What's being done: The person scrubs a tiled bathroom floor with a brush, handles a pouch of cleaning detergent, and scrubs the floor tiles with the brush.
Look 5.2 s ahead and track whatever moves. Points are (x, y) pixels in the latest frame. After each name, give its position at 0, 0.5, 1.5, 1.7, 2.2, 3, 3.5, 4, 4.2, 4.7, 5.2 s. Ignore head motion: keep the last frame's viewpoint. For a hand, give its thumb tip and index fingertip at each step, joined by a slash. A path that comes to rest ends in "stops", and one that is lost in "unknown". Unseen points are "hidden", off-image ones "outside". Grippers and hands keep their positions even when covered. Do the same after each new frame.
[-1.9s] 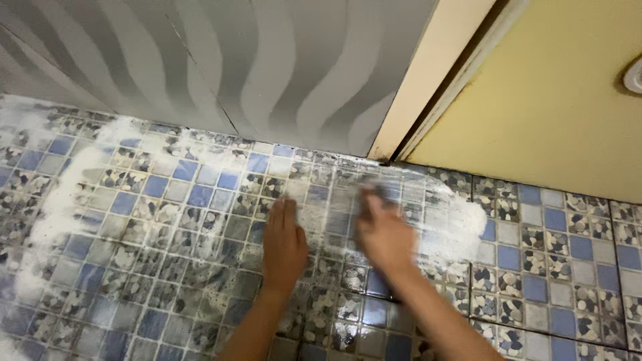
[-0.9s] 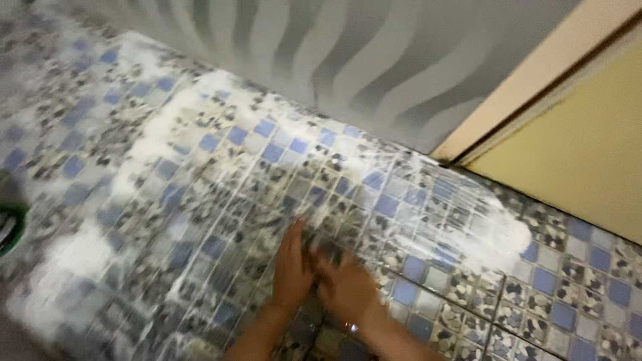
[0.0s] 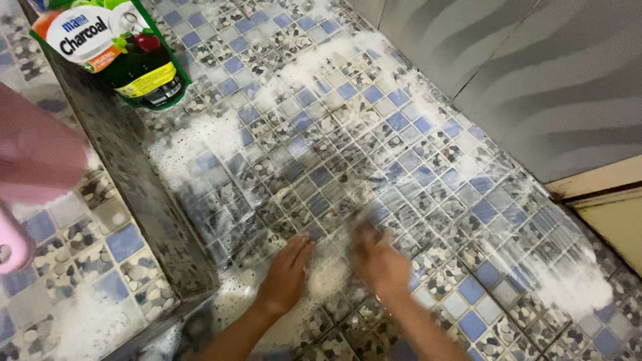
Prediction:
dark hand scrub brush: (366, 235) (340, 272) (396, 209) (351, 272) (367, 242) (356, 264) (360, 261) (415, 201) (353, 264) (387, 237) (447, 198)
left hand: (297, 267)/(311, 242) (321, 263)/(325, 237) (326, 236)/(343, 219) (327, 231)/(343, 215) (328, 229)/(344, 216) (326, 235)/(341, 221) (327, 235)/(341, 220) (335, 239)/(348, 222) (337, 241)/(349, 224) (335, 238)/(352, 224) (341, 239)/(359, 227)
right hand: (358, 245)/(361, 218) (328, 292)/(330, 261) (388, 228)/(399, 206) (340, 284)/(340, 252) (360, 259)/(360, 231) (347, 286)/(348, 253) (343, 272)/(359, 244) (405, 213)/(412, 194) (349, 280)/(354, 250) (377, 260)/(385, 239) (431, 203)/(453, 186)

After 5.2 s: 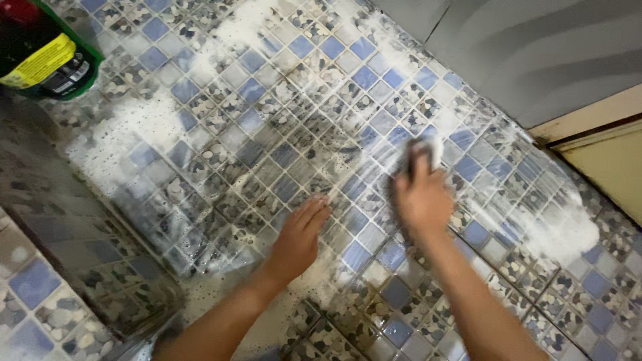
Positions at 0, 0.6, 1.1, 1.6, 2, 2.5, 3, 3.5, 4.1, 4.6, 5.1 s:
dark hand scrub brush: (417, 160) (418, 146) (399, 141) (352, 195) (314, 217) (337, 179) (378, 159) (330, 196) (307, 246) (307, 310) (309, 270)
left hand: (312, 226)/(329, 209) (312, 220)/(328, 196) (309, 215)/(324, 194) (290, 226)/(300, 200) (272, 229)/(279, 203) (252, 259)/(259, 236) (258, 266)/(262, 242) (257, 271)/(266, 246) (260, 274)/(264, 250) (257, 273)/(262, 249) (255, 278)/(262, 252)
right hand: (402, 169)/(422, 146) (401, 158)/(419, 138) (383, 153)/(399, 129) (359, 215)/(357, 183) (307, 243)/(306, 223) (333, 196)/(339, 178) (360, 175)/(375, 150) (317, 214)/(327, 182) (299, 257)/(296, 229) (306, 338)/(288, 312) (302, 295)/(292, 262)

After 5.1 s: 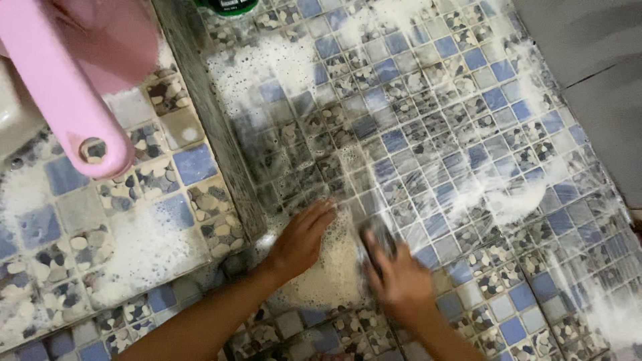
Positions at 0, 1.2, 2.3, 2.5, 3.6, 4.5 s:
dark hand scrub brush: (378, 244) (343, 201) (310, 179) (315, 227) (299, 185) (344, 241)
left hand: (315, 232)/(333, 212) (287, 266)/(294, 233) (286, 266)/(294, 232) (285, 269)/(293, 236) (277, 276)/(281, 238) (294, 241)/(304, 206)
right hand: (362, 263)/(365, 230) (333, 223)/(336, 189) (299, 201)/(300, 166) (309, 250)/(304, 218) (290, 209)/(292, 176) (347, 261)/(357, 238)

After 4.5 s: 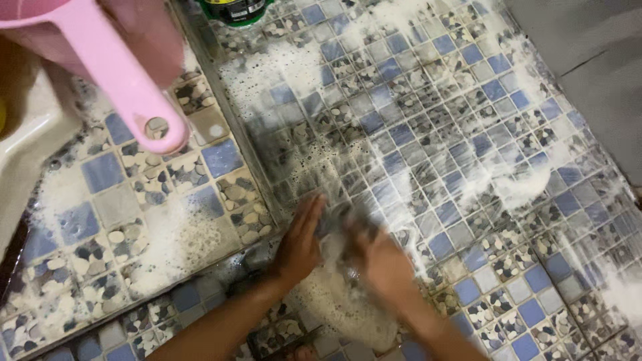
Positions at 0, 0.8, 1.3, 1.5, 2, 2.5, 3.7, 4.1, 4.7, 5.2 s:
dark hand scrub brush: (357, 231) (326, 170) (343, 230) (322, 177) (327, 211) (351, 250) (369, 270) (336, 232) (334, 222) (337, 182)
left hand: (310, 231)/(319, 195) (300, 247)/(311, 210) (302, 246)/(310, 209) (307, 244)/(304, 205) (308, 243)/(307, 203) (303, 243)/(307, 203) (307, 245)/(313, 204) (305, 253)/(309, 216) (304, 254)/(305, 215) (307, 253)/(315, 215)
right hand: (361, 250)/(370, 227) (315, 195)/(317, 162) (331, 247)/(333, 215) (310, 203)/(313, 170) (316, 222)/(316, 191) (336, 269)/(342, 240) (358, 298)/(362, 265) (325, 255)/(325, 220) (322, 241)/(327, 207) (325, 206)/(331, 175)

